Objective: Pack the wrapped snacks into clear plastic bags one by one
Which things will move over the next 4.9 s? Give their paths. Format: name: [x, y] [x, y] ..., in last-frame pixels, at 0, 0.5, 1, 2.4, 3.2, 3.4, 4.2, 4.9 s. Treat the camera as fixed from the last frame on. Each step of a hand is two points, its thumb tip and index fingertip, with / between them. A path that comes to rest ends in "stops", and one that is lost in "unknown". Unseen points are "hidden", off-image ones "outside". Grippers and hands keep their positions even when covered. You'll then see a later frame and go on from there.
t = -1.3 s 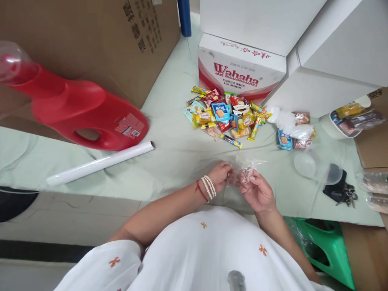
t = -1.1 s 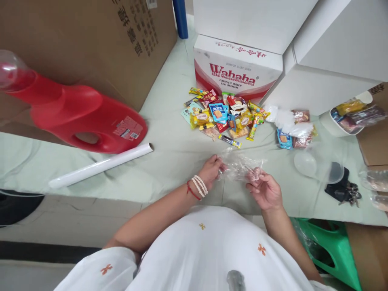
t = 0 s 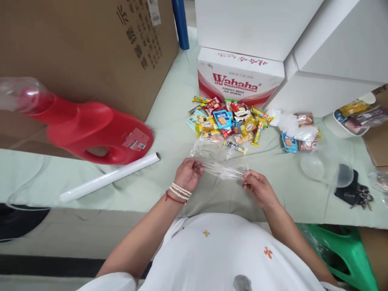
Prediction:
clear plastic bag: [218, 160] [222, 171] [229, 175] [235, 190] stops
yellow snack stick: [259, 132] [259, 132] [259, 132] [260, 131] [268, 140] [269, 106] [236, 171] [228, 183]
yellow snack stick: [262, 115] [262, 115] [262, 115] [262, 115] [262, 115] [257, 124] [234, 167] [233, 166]
left hand: [198, 158]/[194, 161] [198, 163]/[193, 165] [211, 155]/[209, 154] [220, 180]/[224, 169] [220, 198]/[225, 181] [220, 197]/[225, 181] [216, 185]/[223, 167] [206, 179]/[217, 167]
right hand: [243, 176]/[244, 179] [252, 180]/[257, 186] [255, 188]/[259, 194] [257, 135]/[259, 138] [266, 147]/[268, 147] [267, 118]/[274, 114] [244, 179]/[243, 174] [234, 178]/[237, 174]

